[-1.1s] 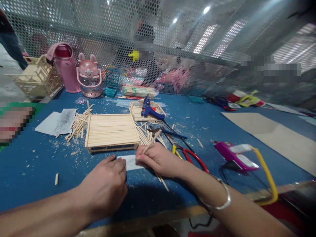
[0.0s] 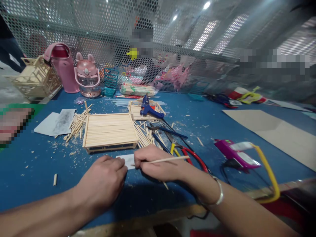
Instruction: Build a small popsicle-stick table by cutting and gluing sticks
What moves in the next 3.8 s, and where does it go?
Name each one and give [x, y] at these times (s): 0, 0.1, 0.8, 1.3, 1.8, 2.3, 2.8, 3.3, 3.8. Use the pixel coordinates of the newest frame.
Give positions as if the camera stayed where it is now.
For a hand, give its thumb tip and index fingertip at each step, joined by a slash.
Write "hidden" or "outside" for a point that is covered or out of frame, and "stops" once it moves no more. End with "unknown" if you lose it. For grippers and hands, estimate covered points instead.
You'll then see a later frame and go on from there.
thin wooden stick: [163, 160] [166, 156] [156, 150] [154, 142] [155, 148] [165, 158] [163, 155] [151, 147] [142, 150]
small white sandpaper piece: [128, 161] [130, 162] [128, 162] [129, 162] [132, 162] [131, 163] [133, 165] stops
left hand: [124, 172]/[127, 173] [124, 172]/[127, 174] [123, 174]/[126, 174] [127, 173]/[128, 173] [132, 165]/[140, 167] [126, 166]/[122, 168] [126, 166]/[124, 169] [126, 171]/[125, 169] [126, 170]/[125, 169]
right hand: [143, 164]/[141, 172] [144, 164]/[142, 173] [141, 157]/[140, 165] [135, 145]/[134, 158] [140, 156]/[140, 155] [142, 164]/[141, 174] [144, 165]/[143, 173] [134, 160]/[134, 162] [129, 160]/[130, 165]

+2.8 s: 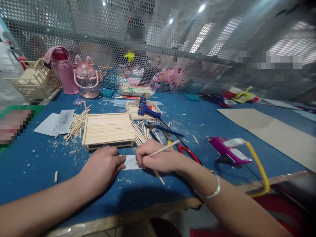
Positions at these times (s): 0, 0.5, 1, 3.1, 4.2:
thin wooden stick: [159, 151] [148, 144] [140, 147] [152, 120] [112, 109]
small white sandpaper piece: [131, 162] [132, 164] [129, 164] [137, 172] [137, 172]
left hand: [125, 163]/[123, 166] [124, 167]/[124, 166] [125, 167]/[123, 166] [100, 131]/[97, 110] [91, 109]/[94, 108]
right hand: [142, 161]/[140, 169] [131, 156]/[132, 159] [127, 156]/[128, 161] [148, 123]/[147, 130] [131, 111]/[126, 110]

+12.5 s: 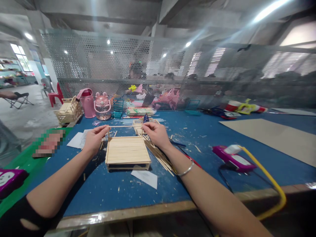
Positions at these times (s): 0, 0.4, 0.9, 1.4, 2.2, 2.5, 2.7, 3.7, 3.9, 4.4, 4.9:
thin wooden stick: [126, 126] [126, 126] [103, 139] [99, 149] hidden hidden hidden hidden hidden hidden hidden
blue-handled cutting pliers: hidden hidden [165, 141] [162, 139] [141, 111] [142, 114] [150, 122] [134, 129] stops
left hand: [110, 127]/[109, 126] [110, 127]/[109, 126] [97, 118]/[97, 120] [117, 130]/[118, 129] [127, 126]/[129, 130] [126, 131]/[129, 133] [133, 137]/[136, 138] [125, 130]/[129, 131] [126, 130]/[129, 132] [127, 132]/[129, 135] [127, 132]/[130, 136]
right hand: [143, 126]/[141, 127] [143, 127]/[141, 127] [167, 140]/[176, 143] [164, 155]/[167, 154] [154, 120]/[156, 126] [142, 129]/[144, 129] [134, 147]/[129, 131] [148, 141]/[135, 120] [149, 141]/[135, 122] [142, 137]/[133, 128] [144, 136]/[135, 129]

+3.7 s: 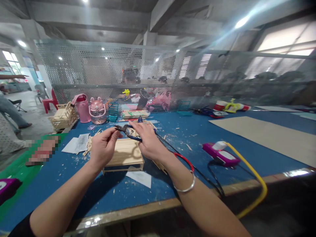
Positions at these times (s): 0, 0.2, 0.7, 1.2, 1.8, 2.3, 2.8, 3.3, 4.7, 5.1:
thin wooden stick: hidden hidden hidden hidden hidden hidden hidden [104, 157] [147, 143] [150, 152]
blue-handled cutting pliers: [127, 131] [128, 132] [128, 133] [128, 132] [130, 133] [154, 121] [155, 141] [153, 140] hidden [155, 142]
left hand: [118, 132]/[122, 133] [119, 132]/[121, 134] [119, 134]/[122, 137] [120, 134]/[123, 137] [120, 135]/[123, 135] [118, 139]/[112, 152] [126, 145]/[117, 153] [133, 180]/[125, 168] [121, 132]/[126, 134] [131, 168]/[131, 170]
right hand: [141, 142]/[127, 122] [141, 142]/[127, 125] [134, 139]/[126, 130] [137, 138]/[128, 131] [137, 138]/[127, 131] [152, 128]/[150, 125] [158, 150]/[156, 142] [152, 152]/[153, 137] [138, 137]/[130, 134] [136, 152]/[147, 167]

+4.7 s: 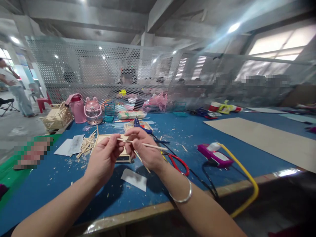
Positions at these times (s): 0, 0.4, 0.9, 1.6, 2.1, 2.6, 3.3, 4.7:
thin wooden stick: [142, 144] [145, 154] [143, 163] [139, 159] [142, 165] [142, 160] [144, 152] [138, 153]
left hand: [115, 133]/[120, 135] [125, 169]/[126, 172] [124, 175]/[126, 178] [126, 174]/[126, 178] [126, 174]/[125, 178] [126, 175]/[125, 178] [131, 168]/[130, 174] [125, 178]/[123, 184]
right hand: [132, 139]/[125, 136] [130, 154]/[141, 168] [135, 169]/[137, 176] [135, 171]/[136, 176] [136, 172]/[137, 177] [136, 170]/[138, 177] [130, 157]/[128, 155] [132, 162]/[130, 168]

